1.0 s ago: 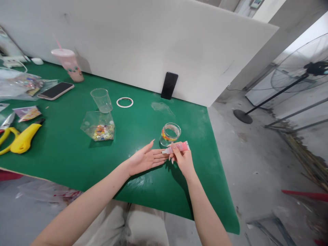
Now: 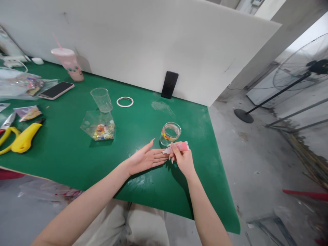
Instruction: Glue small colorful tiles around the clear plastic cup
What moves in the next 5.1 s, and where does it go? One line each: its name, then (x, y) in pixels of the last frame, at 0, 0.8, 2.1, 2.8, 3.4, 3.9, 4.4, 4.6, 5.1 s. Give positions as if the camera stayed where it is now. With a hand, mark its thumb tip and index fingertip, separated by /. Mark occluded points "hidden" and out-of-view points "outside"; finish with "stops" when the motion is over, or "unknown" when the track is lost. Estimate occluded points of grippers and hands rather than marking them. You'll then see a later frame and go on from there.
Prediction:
pink glue tube: (177, 148) (177, 148) (174, 148) (173, 149) (172, 149) (171, 150) (171, 151) (175, 148) (183, 150)
left hand: (154, 141)/(170, 152) (154, 141)/(171, 152) (158, 152)/(168, 152) (161, 153)/(168, 152) (162, 153)/(167, 153) (162, 153)/(168, 153) (161, 153)/(167, 153) (161, 153)/(167, 153) (156, 148)/(165, 151)
right hand: (172, 144)/(171, 150) (171, 144)/(170, 149) (170, 146)/(168, 150) (169, 147)/(167, 150) (167, 149)/(165, 150) (167, 150)/(165, 151) (166, 150)/(165, 152) (171, 147)/(170, 149) (179, 146)/(182, 140)

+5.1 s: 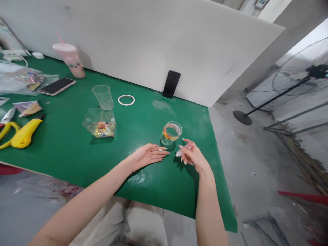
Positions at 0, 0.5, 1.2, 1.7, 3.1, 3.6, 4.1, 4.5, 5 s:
pink glue tube: (184, 150) (177, 153) (173, 158) stops
clear cup decorated with tiles: (171, 135) (171, 135) (171, 134) (165, 138) (161, 143) (160, 143) (163, 141) stops
small white tile: (160, 149) (156, 144) (155, 143) hidden hidden hidden hidden hidden hidden
left hand: (157, 146)/(166, 150) (153, 140)/(161, 143) (150, 137)/(159, 142) (148, 135)/(161, 142) (149, 136)/(158, 141) (148, 135)/(157, 140) (148, 134)/(161, 142) stops
right hand: (180, 145)/(183, 140) (171, 150)/(185, 138) (164, 144)/(171, 131) (168, 143)/(172, 128) (170, 144)/(166, 131) (170, 144)/(166, 132) (174, 144)/(170, 130) stops

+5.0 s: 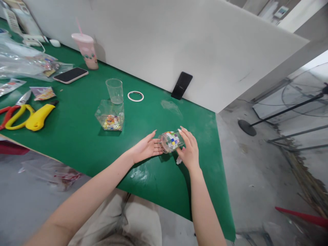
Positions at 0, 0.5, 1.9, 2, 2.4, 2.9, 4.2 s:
clear cup decorated with tiles: (172, 141) (172, 141) (172, 141) (173, 140) (182, 134) (181, 136) (165, 144)
left hand: (156, 132)/(167, 142) (157, 132)/(166, 141) (156, 131)/(167, 142) (156, 131)/(167, 142) (154, 129)/(167, 139) (161, 135)/(158, 139) (166, 146)/(151, 119)
right hand: (180, 144)/(179, 131) (180, 145)/(179, 131) (179, 144)/(178, 131) (179, 144)/(179, 131) (180, 141)/(189, 130) (184, 136)/(175, 141) (168, 146)/(164, 151)

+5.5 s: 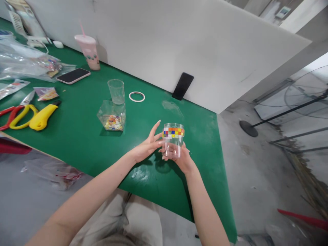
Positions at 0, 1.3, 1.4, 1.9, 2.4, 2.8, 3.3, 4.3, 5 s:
left hand: (164, 143)/(160, 122) (129, 112)/(130, 119) (122, 110)/(122, 99) (119, 112)/(118, 108) (118, 116)/(122, 115) (112, 124)/(115, 127) unknown
right hand: (179, 141)/(164, 144) (180, 155)/(186, 136) (180, 155)/(185, 137) (182, 155)/(184, 140) (182, 154)/(183, 141) (182, 154)/(183, 141) (183, 153)/(184, 139) (183, 153)/(191, 135) (183, 153)/(189, 136)

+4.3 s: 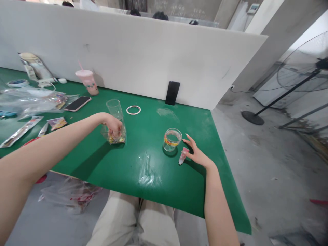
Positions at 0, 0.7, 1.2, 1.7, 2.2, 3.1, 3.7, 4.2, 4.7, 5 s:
pink glue tube: (183, 156) (183, 156) (183, 156) (183, 156) (183, 155) (193, 150) (185, 150) (183, 152) stops
left hand: (116, 141)/(118, 140) (116, 138)/(117, 138) (117, 133)/(117, 134) (127, 121)/(119, 126) (164, 160)/(164, 165) (166, 157)/(165, 160) (165, 158)/(166, 161) (164, 158)/(163, 163) (165, 158)/(165, 163) (157, 150)/(168, 159)
right hand: (183, 152)/(187, 135) (183, 152)/(186, 136) (182, 152)/(186, 136) (182, 152)/(186, 136) (182, 146)/(190, 149) (189, 149)/(190, 153) (180, 149)/(181, 150) (182, 151)/(175, 151) (173, 153)/(171, 151) (172, 152)/(170, 152)

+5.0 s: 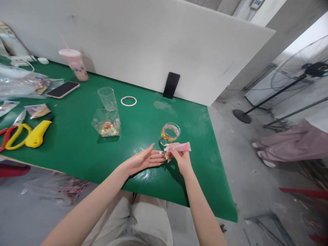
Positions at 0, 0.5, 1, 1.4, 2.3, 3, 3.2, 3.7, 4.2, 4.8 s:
pink glue tube: (178, 148) (176, 147) (174, 148) (174, 148) (173, 148) (173, 148) (173, 148) (172, 149) (172, 149) (170, 151)
left hand: (154, 145)/(164, 154) (152, 144)/(166, 154) (152, 144)/(167, 154) (152, 144)/(167, 154) (152, 144)/(167, 154) (153, 144)/(167, 154) (153, 144)/(166, 153) (160, 153)/(165, 156) (162, 156)/(165, 156) (161, 156)/(165, 155)
right hand: (170, 148)/(167, 147) (167, 147)/(166, 150) (165, 149)/(163, 152) (166, 148)/(165, 154) (166, 148)/(166, 156) (166, 147)/(166, 156) (165, 148)/(166, 155) (164, 148)/(164, 154) (164, 149)/(163, 154) (165, 152)/(162, 152)

